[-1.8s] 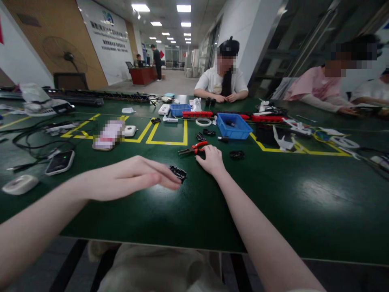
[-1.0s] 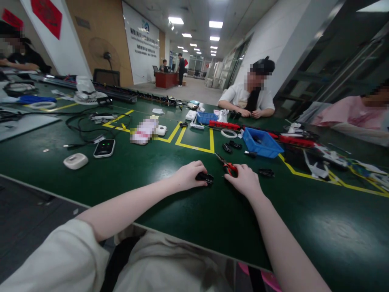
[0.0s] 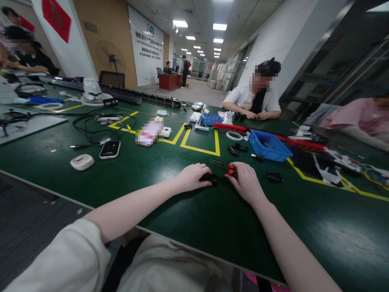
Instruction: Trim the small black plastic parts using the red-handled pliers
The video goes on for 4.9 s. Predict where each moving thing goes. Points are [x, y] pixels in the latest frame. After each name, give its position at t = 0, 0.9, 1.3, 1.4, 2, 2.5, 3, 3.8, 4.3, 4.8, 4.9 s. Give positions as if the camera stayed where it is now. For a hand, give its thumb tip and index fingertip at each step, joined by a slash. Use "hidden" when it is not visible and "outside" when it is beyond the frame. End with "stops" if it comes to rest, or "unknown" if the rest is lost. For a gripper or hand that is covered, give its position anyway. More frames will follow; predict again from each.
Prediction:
red-handled pliers: [229, 169] [225, 176] [226, 176] [226, 176] [226, 175] [230, 170] [227, 175] [228, 175] [228, 177] stops
small black plastic part: [209, 178] [205, 172] [204, 172] [204, 172] [204, 172] [207, 174] [210, 175] [206, 174] stops
left hand: [210, 184]/[210, 177] [204, 176]/[207, 171] [207, 177]/[207, 171] [206, 177]/[207, 171] [206, 177]/[207, 171] [206, 176]/[211, 170] [205, 176]/[212, 172] [206, 178]/[211, 171] [206, 182]/[208, 175] stops
right hand: [227, 174]/[228, 166] [221, 179]/[225, 175] [222, 180]/[226, 175] [222, 180]/[226, 175] [223, 179]/[225, 172] [226, 173]/[229, 169] [223, 177]/[227, 175] [226, 174]/[229, 177] [225, 175]/[227, 178] stops

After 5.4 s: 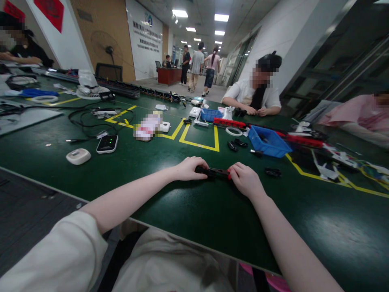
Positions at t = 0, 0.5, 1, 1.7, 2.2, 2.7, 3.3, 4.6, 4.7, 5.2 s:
left hand: [206, 177]/[208, 170] [205, 177]/[212, 170] [206, 177]/[211, 171] [210, 176]/[213, 169] [212, 174]/[215, 167] [212, 173]/[215, 166] [212, 175]/[215, 167] stops
right hand: [230, 168]/[229, 174] [230, 169]/[229, 175] [229, 169]/[229, 174] [229, 168]/[229, 173] [225, 174]/[230, 173] [228, 174]/[229, 173] stops

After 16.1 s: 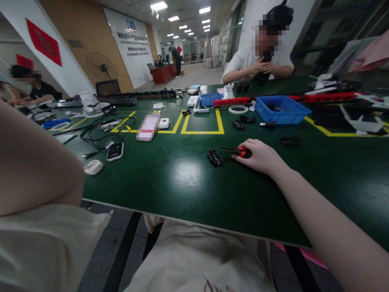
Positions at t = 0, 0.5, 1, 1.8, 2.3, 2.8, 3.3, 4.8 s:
right hand: [233, 156]/[238, 152] [234, 157]/[239, 154] [234, 156]/[241, 152] [234, 151]/[242, 150] [236, 146]/[236, 150] [237, 145]/[239, 150] [236, 148]/[240, 152] [234, 155]/[239, 147]

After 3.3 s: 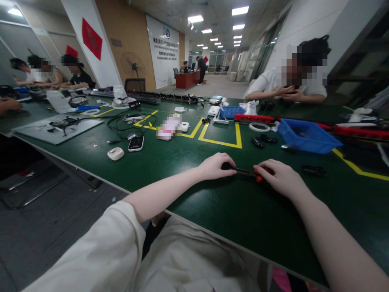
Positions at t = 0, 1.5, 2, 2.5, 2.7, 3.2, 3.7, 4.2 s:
red-handled pliers: [257, 174] [255, 167] [254, 168] [254, 168] [254, 168] [254, 168] [253, 169] [251, 169]
small black plastic part: [228, 167] [226, 167] [223, 165] stops
left hand: [236, 172]/[235, 168] [230, 175]/[232, 167] [227, 172]/[229, 165] [225, 170]/[228, 162] [225, 170]/[227, 162] [225, 170]/[227, 163] [226, 170]/[227, 163] [226, 170]/[230, 162]
right hand: [255, 166]/[257, 170] [251, 173]/[258, 165] [251, 173]/[257, 168] [251, 174]/[256, 167] [250, 174]/[257, 167] [251, 173]/[257, 167] [249, 173]/[254, 168] [247, 174]/[252, 169]

